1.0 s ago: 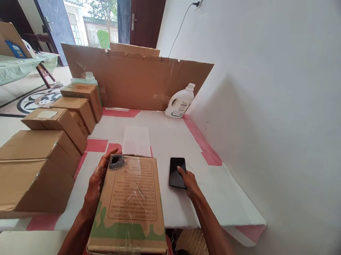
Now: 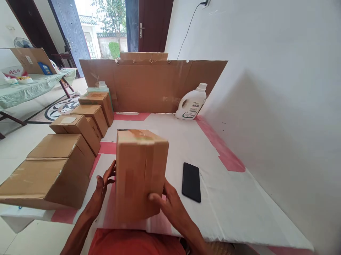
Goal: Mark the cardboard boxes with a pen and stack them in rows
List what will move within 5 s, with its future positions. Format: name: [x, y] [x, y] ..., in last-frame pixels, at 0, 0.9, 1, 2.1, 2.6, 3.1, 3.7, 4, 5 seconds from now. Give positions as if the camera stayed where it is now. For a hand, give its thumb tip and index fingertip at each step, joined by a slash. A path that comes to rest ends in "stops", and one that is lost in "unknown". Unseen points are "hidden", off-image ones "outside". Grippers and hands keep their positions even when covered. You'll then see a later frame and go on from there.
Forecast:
cardboard box with green print: [140, 174] [166, 128] [179, 124] [209, 112] [206, 112] stops
plain cardboard box with corner hole: [43, 184] [43, 184] [43, 184] [43, 184] [43, 184] [43, 184] [142, 164] [147, 159] [148, 162]
left hand: [102, 173]/[117, 164] [152, 121]/[148, 115] [166, 118]/[161, 111] unknown

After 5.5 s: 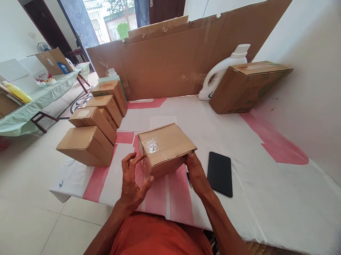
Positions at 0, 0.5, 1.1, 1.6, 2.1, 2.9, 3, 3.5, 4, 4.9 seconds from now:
black and clear pen: [189, 178] [189, 178] [189, 178] [189, 178] [189, 178] [226, 168] [222, 167] [221, 164] [193, 154] [192, 154]
plain cardboard box with corner hole: [166, 149] [158, 161] [163, 194] [167, 192] [168, 179] [167, 186] [166, 187] [165, 187] [165, 190] [163, 193]
left hand: [151, 173]/[143, 157] [134, 161]/[137, 151] [141, 172]/[143, 177] [174, 164]/[181, 160] [173, 162]/[183, 159] [186, 176]/[178, 155] [187, 176]/[178, 157] [188, 174]/[176, 158] stops
right hand: [188, 151]/[178, 141] [177, 143]/[168, 149] [178, 174]/[177, 181] [183, 168]/[179, 159] [196, 163]/[196, 156] [194, 157]/[194, 157] [190, 157]/[188, 157] [191, 159]/[190, 166] [193, 166]/[194, 168] [212, 168]/[215, 168]

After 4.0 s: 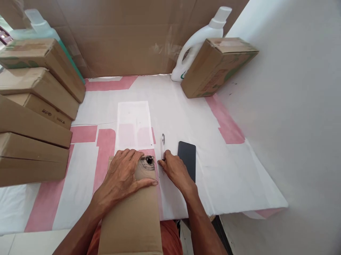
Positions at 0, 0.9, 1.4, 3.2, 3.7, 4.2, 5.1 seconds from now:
black smartphone: [188, 160] [183, 165] [160, 187] [181, 164] stops
black and clear pen: [163, 147] [164, 160] stops
plain cardboard box with corner hole: [132, 211] [132, 210] [131, 213] [129, 204] [119, 159] [195, 120] [229, 82]
left hand: [155, 180]/[145, 159] [155, 180]/[144, 161] [142, 169]/[139, 170] [83, 217]/[104, 183] [81, 197]/[97, 169] [182, 140]/[175, 121] [219, 107]/[210, 88]
right hand: [162, 160]/[163, 161] [180, 163]/[182, 160] [172, 169]/[142, 179] outside/[146, 194] unknown

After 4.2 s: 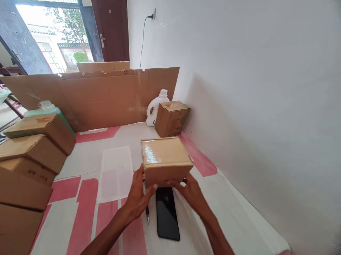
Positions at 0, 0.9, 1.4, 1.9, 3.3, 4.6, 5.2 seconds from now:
plain cardboard box with corner hole: [165, 161] [185, 127] [180, 134] stops
taped cardboard box with corner hole: [19, 230] [19, 230] [19, 230] [18, 225] [112, 184] outside outside
left hand: [153, 182]/[147, 164] [183, 146]/[173, 133] unknown
right hand: [167, 178]/[170, 169] [188, 141]/[193, 139] [115, 189]/[117, 187] outside/[29, 215] [115, 224]/[120, 201] [102, 254]/[118, 213] [89, 239]/[95, 233]

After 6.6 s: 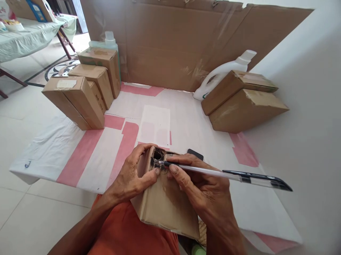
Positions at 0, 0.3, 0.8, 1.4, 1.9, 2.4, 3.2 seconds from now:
black smartphone: [196, 155] [196, 155] [196, 155] [194, 165] [237, 171] [179, 207] hidden
black and clear pen: [221, 174] [213, 164] [180, 142] [172, 146] stops
taped cardboard box with corner hole: [166, 195] [162, 193] [166, 190] [166, 193] [166, 195] [146, 203] [163, 197]
left hand: [159, 168]/[159, 148] [158, 170]/[158, 148] [151, 165]/[150, 149] [151, 166]/[150, 149] [152, 167]/[151, 150] [154, 166]/[155, 150] [149, 165]/[150, 148]
right hand: [171, 165]/[166, 161] [177, 164]/[173, 167] [174, 152]/[176, 152] [186, 169]/[200, 172] [225, 172]/[213, 161] [187, 176]/[151, 191] unknown

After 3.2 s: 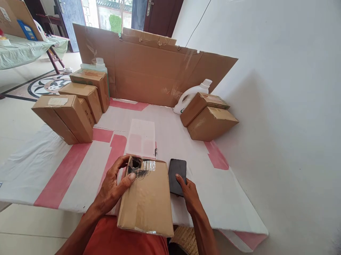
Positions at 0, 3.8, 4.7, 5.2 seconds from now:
taped cardboard box with corner hole: [146, 196] [228, 137] stops
narrow cardboard box with white label: [64, 118] [79, 129] [133, 154] [134, 158]
left hand: [135, 172]/[137, 158] [65, 145]/[82, 140] [120, 186]/[120, 166] [139, 178]/[147, 157]

